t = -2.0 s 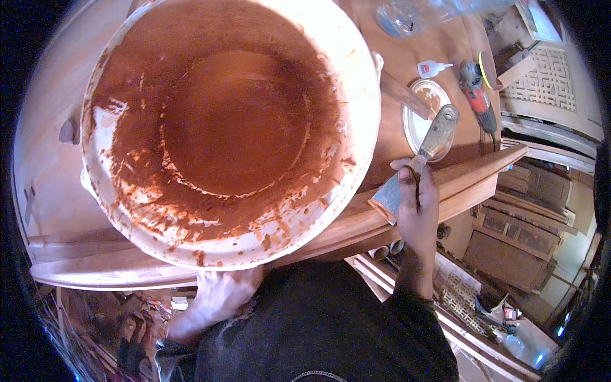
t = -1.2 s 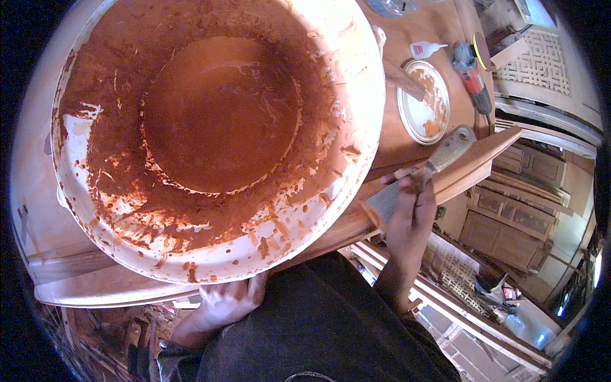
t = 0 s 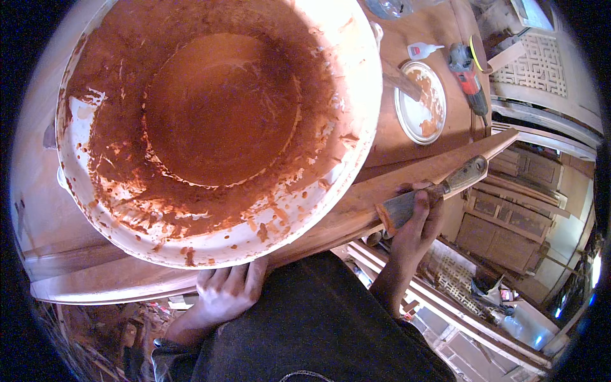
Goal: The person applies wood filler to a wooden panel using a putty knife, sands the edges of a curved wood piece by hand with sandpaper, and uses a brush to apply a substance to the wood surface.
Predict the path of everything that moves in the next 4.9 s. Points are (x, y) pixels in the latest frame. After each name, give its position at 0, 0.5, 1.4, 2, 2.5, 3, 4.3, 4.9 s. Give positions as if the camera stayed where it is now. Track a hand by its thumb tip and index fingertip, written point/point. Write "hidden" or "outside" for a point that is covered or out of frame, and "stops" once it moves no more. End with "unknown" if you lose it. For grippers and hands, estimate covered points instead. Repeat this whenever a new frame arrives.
metal putty knife with worn handle: (432, 194) (428, 197) (418, 217) (407, 223) (411, 219) (431, 218) (390, 274) (455, 195)
left hand: (254, 263)/(258, 243) (254, 260)/(258, 238) (254, 258)/(260, 230) (256, 257)/(258, 225) (253, 251)/(252, 218) (258, 253)/(246, 212) (365, 298)/(373, 280) (420, 217)/(433, 180)
right hand: (422, 193)/(412, 187) (412, 197)/(406, 191) (403, 213)/(400, 204) (390, 216)/(386, 211) (386, 214)/(384, 206) (436, 218)/(427, 207) (392, 282)/(406, 265) (451, 196)/(458, 177)

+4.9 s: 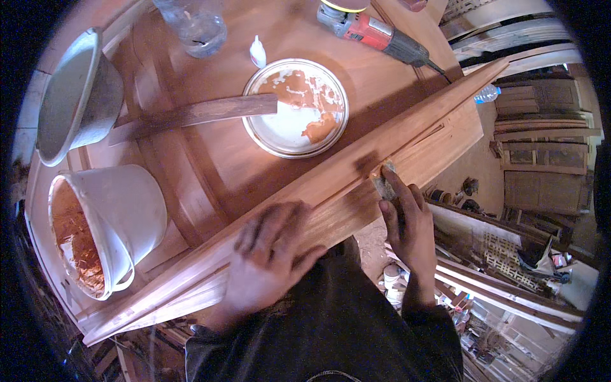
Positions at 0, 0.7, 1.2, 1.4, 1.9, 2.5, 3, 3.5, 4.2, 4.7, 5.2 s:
metal putty knife with worn handle: (392, 198) (398, 189) (388, 173) (417, 152) (384, 175) (396, 164) (383, 162) (390, 159) (476, 151) (446, 247) (480, 195)
left hand: (317, 250)/(304, 206) (300, 228)/(298, 189) (289, 229)/(299, 193) (289, 228)/(298, 192) (294, 228)/(298, 194) (293, 227)/(296, 194) (288, 229)/(294, 195) (292, 227)/(296, 194) (301, 228)/(297, 189) (296, 228)/(292, 180) (427, 140)/(435, 97)
right hand: (385, 202)/(390, 171) (394, 216)/(380, 171) (393, 195)/(359, 177) (415, 166)/(405, 150) (385, 206)/(367, 166) (401, 184)/(375, 161) (392, 178)/(374, 162) (396, 179)/(386, 162) (482, 149)/(466, 125) (467, 241)/(450, 243) (493, 191)/(484, 190)

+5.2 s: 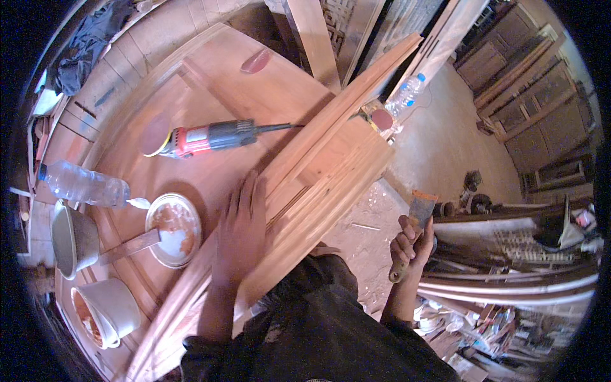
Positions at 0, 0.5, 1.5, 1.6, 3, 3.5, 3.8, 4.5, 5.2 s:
metal putty knife with worn handle: (412, 232) (421, 185) (393, 132) (383, 136) (376, 130) (374, 137) (369, 125) (389, 108) (382, 116)
left hand: (280, 218)/(262, 175) (271, 215)/(251, 185) (282, 250)/(254, 220) (280, 252)/(253, 223) (280, 245)/(259, 219) (287, 240)/(259, 215) (289, 236)/(258, 214) (293, 226)/(263, 208) (294, 231)/(262, 209)
right hand: (433, 218)/(416, 225) (437, 172)/(419, 180) (387, 144)/(381, 118) (382, 145)/(373, 120) (379, 140)/(363, 119) (380, 146)/(364, 124) (378, 132)/(355, 118) (396, 113)/(374, 98) (387, 123)/(367, 107)

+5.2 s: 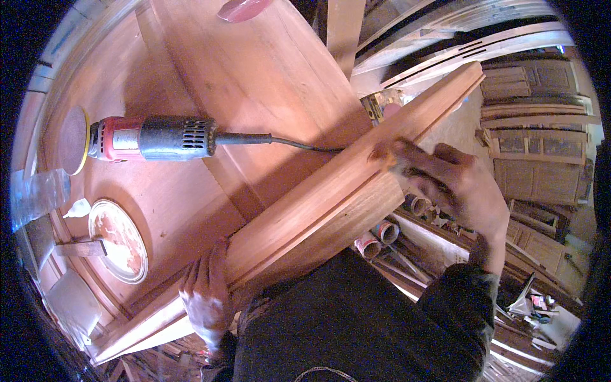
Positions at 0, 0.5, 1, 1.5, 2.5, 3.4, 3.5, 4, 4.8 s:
metal putty knife with worn handle: (416, 172) (438, 139) (408, 161) (426, 163) (445, 134) (435, 155) (428, 154) (446, 130) (418, 151)
left hand: (254, 278)/(216, 244) (247, 280)/(212, 251) (248, 285)/(210, 255) (242, 281)/(209, 251) (250, 280)/(214, 248) (248, 279)/(215, 247) (247, 278)/(215, 247) (238, 277)/(219, 253) (230, 267)/(222, 243)
right hand: (418, 184)/(401, 148) (442, 150)/(429, 131) (404, 170)/(404, 136) (428, 179)/(419, 133) (448, 145)/(430, 117) (435, 165)/(417, 134) (434, 165)/(413, 137) (446, 146)/(425, 117) (429, 153)/(399, 137)

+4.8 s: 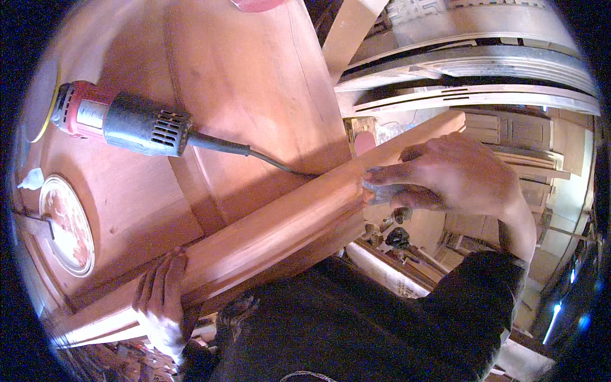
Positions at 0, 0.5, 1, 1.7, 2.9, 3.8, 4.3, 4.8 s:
metal putty knife with worn handle: (393, 193) (446, 156) (406, 190) (393, 187) (404, 176) (463, 188) (339, 262) (296, 251)
left hand: (183, 280)/(177, 253) (192, 284)/(178, 251) (211, 297)/(174, 258) (220, 297)/(176, 253) (205, 291)/(165, 256) (193, 281)/(159, 252) (193, 276)/(161, 245) (194, 266)/(162, 240)
right hand: (404, 196)/(379, 176) (443, 173)/(424, 139) (400, 196)/(406, 169) (392, 199)/(399, 169) (407, 184)/(399, 160) (460, 181)/(455, 148) (341, 271)/(335, 264) (288, 255)/(295, 244)

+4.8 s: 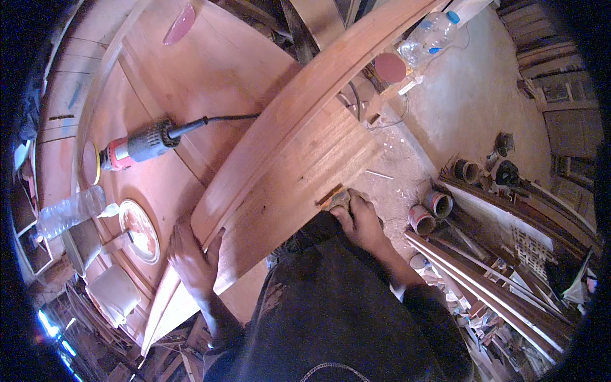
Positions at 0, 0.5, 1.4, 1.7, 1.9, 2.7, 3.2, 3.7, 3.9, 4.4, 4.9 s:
metal putty knife with worn handle: (342, 202) (383, 206) (375, 193) (391, 164) (358, 195) (360, 202) (377, 173) (334, 208) (302, 240) (113, 272) (97, 297)
left hand: (221, 229)/(186, 210) (217, 224)/(185, 205) (219, 224)/(187, 206) (223, 231)/(189, 211) (208, 265)/(166, 248) (190, 342)/(181, 323) (289, 311)/(285, 285) (323, 272)/(311, 247) (290, 302)/(284, 279) (173, 327)/(161, 320) (158, 323)/(152, 324)
right hand: (330, 208)/(343, 195) (371, 210)/(366, 198) (373, 191)/(378, 202) (388, 164)/(406, 166) (354, 197)/(372, 183) (362, 205)/(378, 213) (365, 176)/(393, 177) (325, 213)/(352, 217) (291, 239)/(314, 243) (109, 276)/(117, 272) (96, 294)/(92, 297)

